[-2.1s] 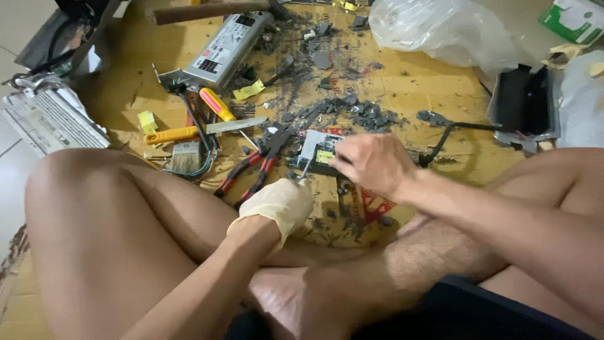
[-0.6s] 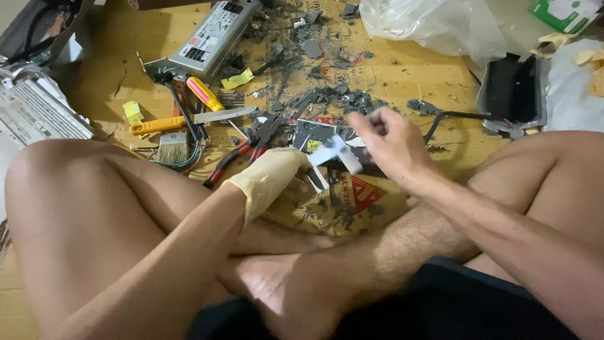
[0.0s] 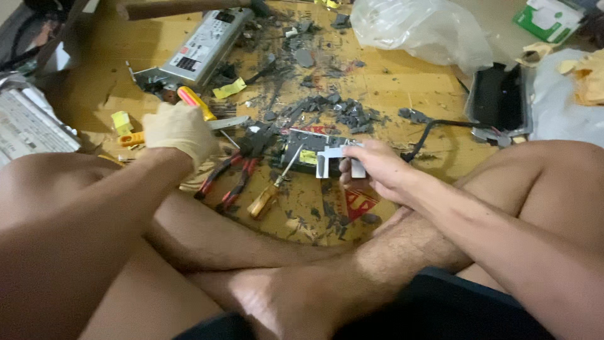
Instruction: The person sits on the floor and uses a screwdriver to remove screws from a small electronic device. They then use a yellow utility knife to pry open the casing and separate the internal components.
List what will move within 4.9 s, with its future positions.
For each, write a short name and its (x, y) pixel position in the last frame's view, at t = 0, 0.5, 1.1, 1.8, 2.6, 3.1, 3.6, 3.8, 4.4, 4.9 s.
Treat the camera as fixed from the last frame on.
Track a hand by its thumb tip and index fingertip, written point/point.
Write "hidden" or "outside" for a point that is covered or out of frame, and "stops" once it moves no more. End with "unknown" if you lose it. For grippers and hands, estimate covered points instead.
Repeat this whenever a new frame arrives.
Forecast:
yellow utility knife: (189, 129) (242, 84) hidden hidden (283, 199) (283, 205) (328, 160) (337, 157) (343, 156) (347, 153)
silver metal bracket: (340, 160) (336, 150) (358, 148) (358, 151) (343, 164) (341, 166) (351, 165) (354, 165) (357, 161) (360, 159)
left hand: (203, 131)/(195, 124) (246, 88)/(260, 75) (300, 162)/(297, 162) (345, 152)/(335, 170) (324, 163)/(314, 154) (324, 170)/(317, 159) (332, 166)/(329, 155) (335, 163)/(330, 150) (344, 159)/(335, 150) (345, 159)/(336, 148)
right hand: (341, 149)/(344, 152) (346, 144)/(349, 145) (364, 144)/(367, 143) (346, 171)/(342, 179) (350, 160)/(343, 169) (337, 153)/(327, 163) (352, 157)/(340, 164) (357, 154)/(347, 163) (361, 150)/(351, 159) (362, 146)/(356, 156)

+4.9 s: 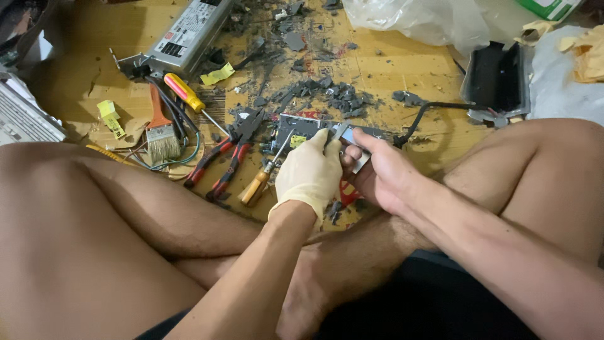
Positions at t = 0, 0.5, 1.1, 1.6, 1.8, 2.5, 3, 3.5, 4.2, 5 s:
yellow utility knife: (336, 135) (339, 132) (328, 138) (330, 141) (332, 144) (251, 149) (290, 207) (295, 180) (297, 181) (300, 183)
silver metal bracket: (353, 144) (355, 137) (358, 142) (353, 139) (349, 140) (363, 137) (358, 139) (354, 134) (357, 143) (358, 148)
left hand: (336, 143)/(328, 133) (340, 140)/(334, 135) (329, 148)/(321, 135) (331, 155)/(326, 141) (333, 158)/(331, 146) (279, 102)/(279, 106) (318, 148)/(322, 164) (318, 153)/(315, 165) (337, 154)/(325, 159) (309, 123)/(321, 136)
right hand: (354, 130)/(349, 141) (365, 124)/(362, 138) (370, 126)/(359, 140) (365, 129)/(369, 149) (364, 128)/(374, 146) (373, 124)/(357, 132) (361, 133)/(350, 142) (359, 125)/(366, 130) (363, 151)/(395, 175) (358, 147)/(362, 132)

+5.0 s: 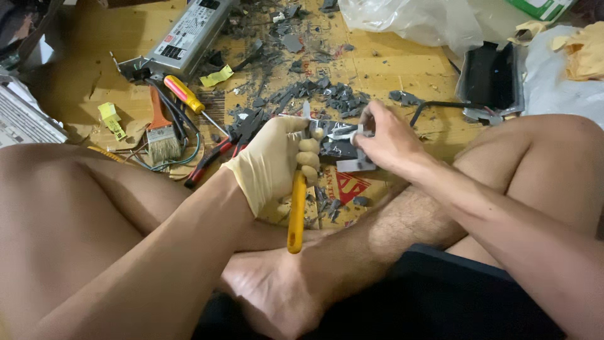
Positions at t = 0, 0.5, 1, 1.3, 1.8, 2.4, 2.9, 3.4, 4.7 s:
yellow utility knife: (300, 181) (318, 160) (335, 140) (338, 139) (340, 141) (291, 154) (327, 140) (326, 144) (339, 131)
silver metal bracket: (356, 147) (359, 147) (350, 154) (352, 153) (351, 153) (347, 158) (353, 162) (352, 165) (363, 147)
left hand: (308, 123)/(320, 135) (345, 132)/(338, 158) (351, 146)/(341, 135) (357, 147)/(342, 137) (349, 155)/(339, 145) (336, 142)/(331, 130) (338, 143)/(339, 136) (325, 136)/(330, 140) (339, 135)/(335, 137)
right hand: (356, 146)/(360, 132) (357, 147)/(360, 155) (344, 146)/(342, 153) (348, 148)/(347, 153) (346, 151)/(348, 156) (346, 145)/(354, 154) (338, 147)/(353, 154) (341, 151)/(337, 162) (357, 131)/(350, 133)

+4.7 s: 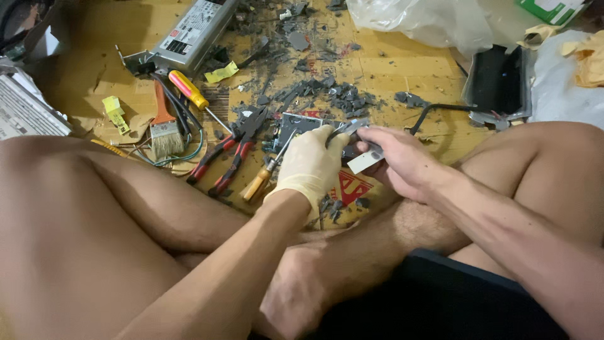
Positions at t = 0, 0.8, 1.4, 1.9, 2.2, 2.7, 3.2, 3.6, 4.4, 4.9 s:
yellow utility knife: (343, 131) (349, 123) (355, 114) (353, 125) (351, 129) (350, 129) (349, 133) (286, 174) (339, 131) (339, 140)
left hand: (343, 136)/(339, 138) (353, 130)/(345, 135) (357, 121)/(348, 127) (351, 127)/(341, 125) (352, 135)/(347, 128) (349, 131)/(341, 126) (346, 131)/(338, 127) (327, 121)/(329, 143) (332, 127)/(329, 121) (342, 143)/(342, 140)
right hand: (362, 132)/(355, 134) (360, 129)/(359, 138) (365, 127)/(362, 143) (373, 127)/(368, 131) (367, 130)/(363, 136) (370, 132)/(362, 138) (374, 133)/(368, 140) (368, 130)/(361, 139) (366, 132)/(361, 141) (354, 139)/(347, 149)

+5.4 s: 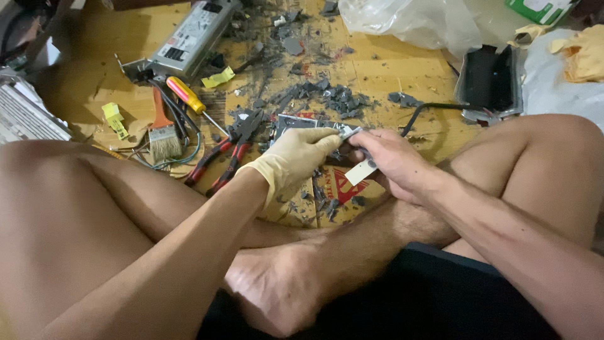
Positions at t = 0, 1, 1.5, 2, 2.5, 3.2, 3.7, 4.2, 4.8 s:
yellow utility knife: (344, 137) (346, 135) (301, 183) (294, 157) (291, 145) (300, 152) (301, 147) (341, 126) (289, 142)
silver metal bracket: (361, 156) (363, 157) (348, 150) (356, 143) (352, 147) (355, 142) (354, 139) (351, 146) (351, 147)
left hand: (343, 138)/(344, 132) (346, 132)/(342, 135) (339, 137)/(328, 149) (331, 143)/(321, 147) (336, 134)/(322, 138) (349, 155)/(339, 150) (345, 154)/(343, 145) (355, 130)/(325, 141) (346, 135)/(323, 142)
right hand: (347, 139)/(346, 148) (351, 140)/(346, 148) (357, 147)/(359, 163) (346, 147)/(356, 163) (353, 147)/(354, 164) stops

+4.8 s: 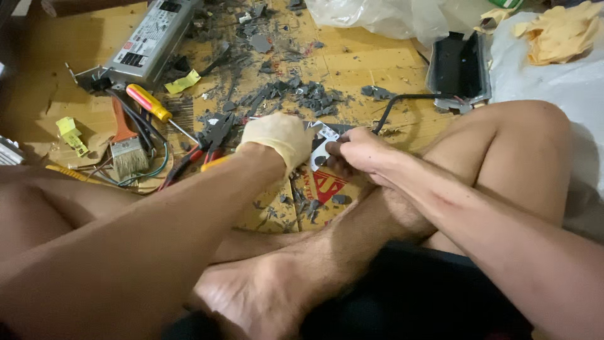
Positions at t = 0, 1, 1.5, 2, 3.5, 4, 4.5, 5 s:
yellow utility knife: (259, 146) (265, 149) (271, 149) (257, 147) (263, 142) (272, 146) (251, 148) (251, 146)
silver metal bracket: (324, 146) (325, 143) (327, 134) (324, 145) (323, 140) (327, 133) (319, 142) (319, 141)
left hand: (317, 135)/(295, 143) (312, 139)/(301, 140) (321, 142)/(312, 148) (312, 126)/(292, 137) (314, 127)/(305, 133) (324, 140)/(310, 140) (311, 127)/(288, 138) (310, 128)/(293, 137)

